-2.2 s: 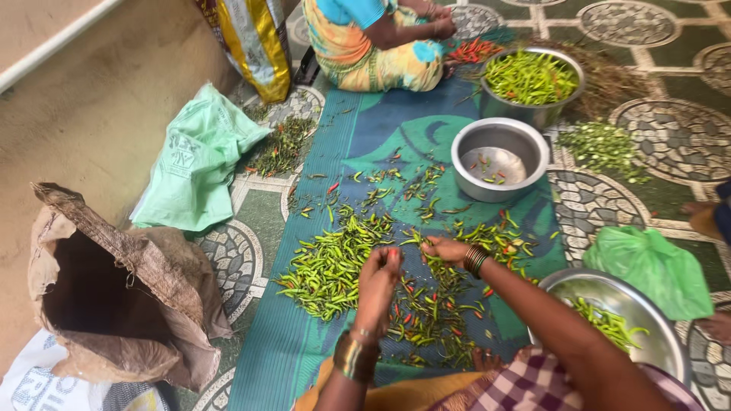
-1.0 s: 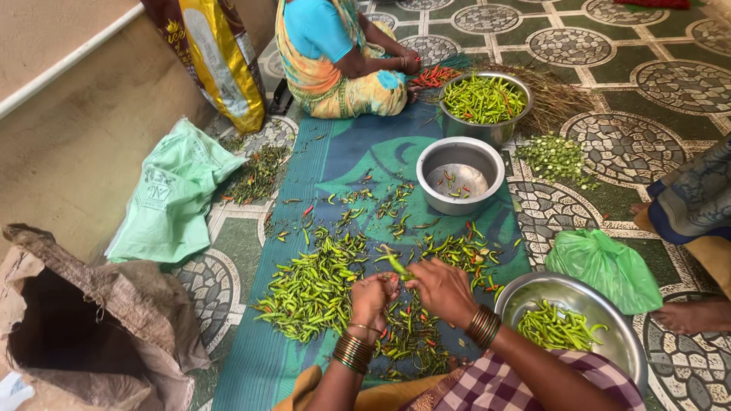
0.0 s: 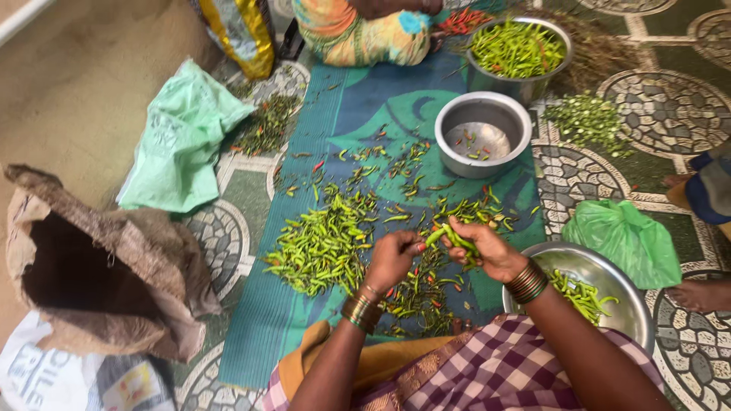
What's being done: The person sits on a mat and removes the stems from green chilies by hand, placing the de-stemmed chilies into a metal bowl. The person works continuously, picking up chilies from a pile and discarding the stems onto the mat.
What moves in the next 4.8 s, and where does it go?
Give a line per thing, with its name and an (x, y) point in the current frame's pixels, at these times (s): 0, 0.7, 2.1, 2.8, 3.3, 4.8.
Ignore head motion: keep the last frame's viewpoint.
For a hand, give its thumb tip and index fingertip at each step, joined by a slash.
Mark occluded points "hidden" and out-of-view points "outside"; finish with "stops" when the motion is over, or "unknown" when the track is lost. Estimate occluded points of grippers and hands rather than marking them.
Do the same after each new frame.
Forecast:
bunch of green chilies: (455, 239) (463, 245) (436, 240) (466, 223) (456, 228) (458, 231)
left hand: (423, 246)/(420, 242) (425, 246)/(426, 241) (423, 235)/(422, 232) (402, 220)/(402, 218) (429, 228)/(429, 224) (411, 233)/(409, 229)
right hand: (454, 217)/(448, 240) (449, 219)/(448, 221) (428, 245)/(437, 236) (445, 219)/(441, 215) (444, 217)/(442, 221) (461, 206)/(452, 214)

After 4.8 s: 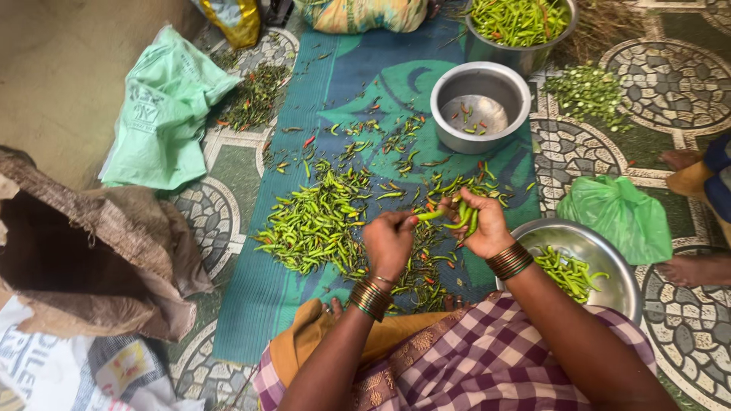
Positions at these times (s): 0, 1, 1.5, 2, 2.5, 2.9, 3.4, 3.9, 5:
bunch of green chilies: (463, 216) (457, 221) (463, 204) (464, 202) (452, 206) (445, 219) hidden hidden hidden
left hand: (414, 218)/(411, 214) (428, 223)/(435, 219) (455, 229)/(455, 231) (434, 230)/(436, 229) (421, 229)/(426, 217) (418, 214)/(424, 210) (382, 208)/(378, 195) (394, 213)/(391, 202) (407, 209)/(395, 207)
right hand: (466, 190)/(457, 198) (450, 206)/(446, 216) (469, 186)/(459, 193) (481, 182)/(474, 188) (439, 206)/(436, 208) (443, 210)/(443, 215) (572, 227)/(583, 220) (477, 239)/(474, 221) (408, 198)/(409, 195)

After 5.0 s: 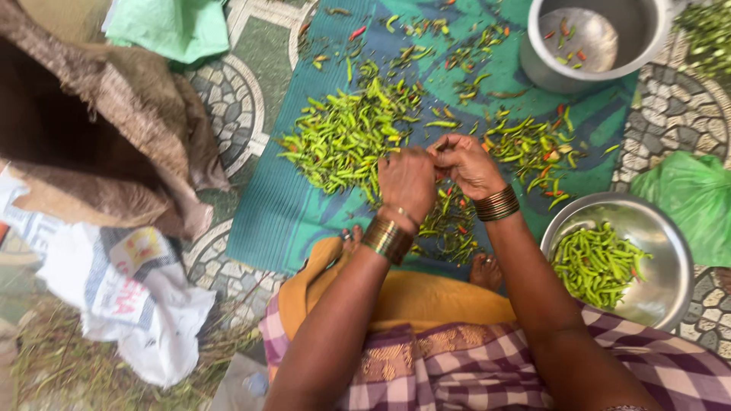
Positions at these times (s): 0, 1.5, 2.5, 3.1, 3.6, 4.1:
bunch of green chilies: hidden hidden (421, 148) (424, 149) (431, 181) (432, 164)
left hand: (433, 171)/(419, 166) (395, 179)/(393, 181) (419, 151)/(429, 136) (447, 131)/(457, 141) (452, 177)/(446, 193) (451, 160)/(450, 177)
right hand: (435, 155)/(436, 152) (403, 181)/(403, 178) (429, 161)/(426, 154) (475, 225)/(486, 218) (490, 210)/(494, 205) (502, 225)/(509, 219)

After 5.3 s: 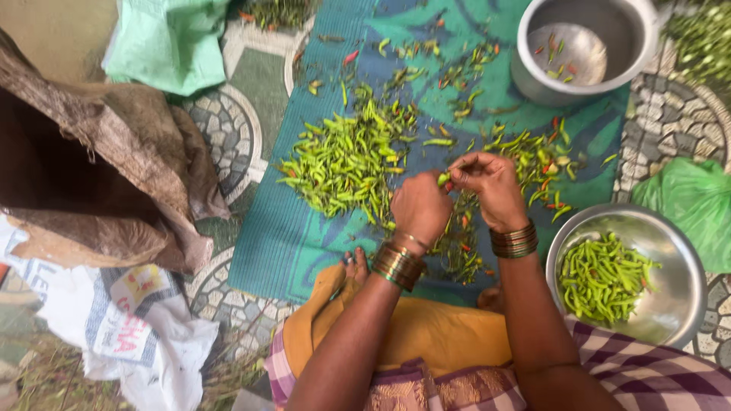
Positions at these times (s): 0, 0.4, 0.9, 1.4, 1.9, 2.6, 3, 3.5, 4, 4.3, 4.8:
bunch of green chilies: (443, 180) (445, 183) (435, 181) (442, 174) (444, 178) (431, 177) (417, 178) (414, 146) (411, 155) (412, 169) (333, 153)
left hand: (445, 188)/(444, 181) (434, 189)/(437, 186) (453, 185)/(440, 180) (433, 186)/(430, 178) (436, 187)/(435, 177) (452, 176)/(430, 165) (440, 183)/(420, 178) (412, 149)/(403, 146) (410, 162)/(405, 156) (423, 177)/(413, 167) (349, 146)/(346, 128)
right hand: (457, 175)/(457, 172) (470, 186)/(475, 188) (439, 215)/(447, 212) (452, 177)/(450, 173) (443, 193)/(437, 188) (411, 247)/(413, 226) (412, 228)/(416, 219) (425, 146)/(421, 139) (420, 155)/(421, 155) (424, 174)/(425, 174) (433, 211)/(448, 175)

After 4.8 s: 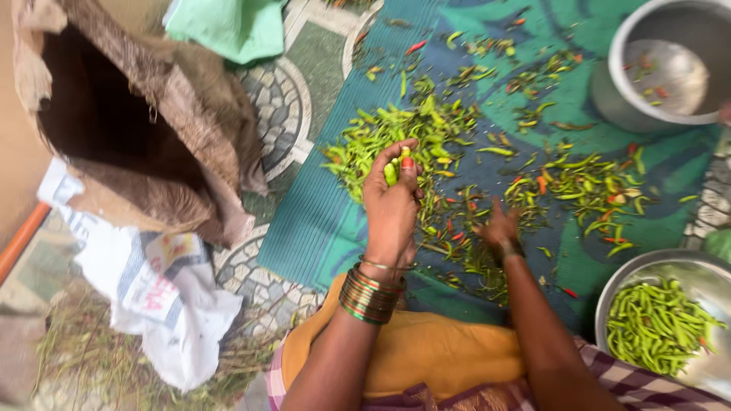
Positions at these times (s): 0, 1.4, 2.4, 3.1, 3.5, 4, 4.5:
bunch of green chilies: (395, 169) (379, 215) (454, 175) (471, 179) (483, 183) (477, 182) (463, 196)
left hand: (414, 165)/(413, 145) (402, 197)/(402, 204) (472, 185)/(457, 170) (465, 222)/(462, 222) (504, 196)/(486, 183) (523, 184)/(500, 192) (500, 196)/(486, 202)
right hand: (471, 228)/(493, 194) (443, 218)/(437, 199) (472, 154)/(474, 157) (487, 226)/(494, 230) (539, 232)/(562, 210) (465, 233)/(474, 213) (471, 207)/(477, 201)

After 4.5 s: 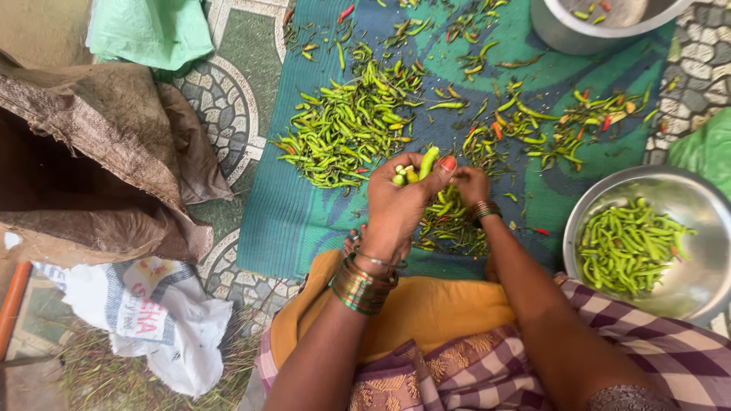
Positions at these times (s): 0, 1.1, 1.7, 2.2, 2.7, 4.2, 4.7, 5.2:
bunch of green chilies: (416, 170) (438, 157) (417, 153) (430, 167) (422, 171) (458, 188) (446, 188) (430, 175)
left hand: (452, 164)/(440, 172) (449, 165)/(431, 152) (450, 152)/(423, 157) (452, 179)/(441, 161) (419, 179)/(426, 164) (451, 211)/(449, 189) (436, 198)/(431, 193) (445, 179)/(442, 162)
right hand: (449, 177)/(453, 170) (475, 172)/(482, 150) (447, 171)/(439, 162) (459, 179)/(451, 153) (441, 155)/(437, 154) (475, 175)/(466, 168) (452, 183)/(449, 178) (477, 174)/(474, 159)

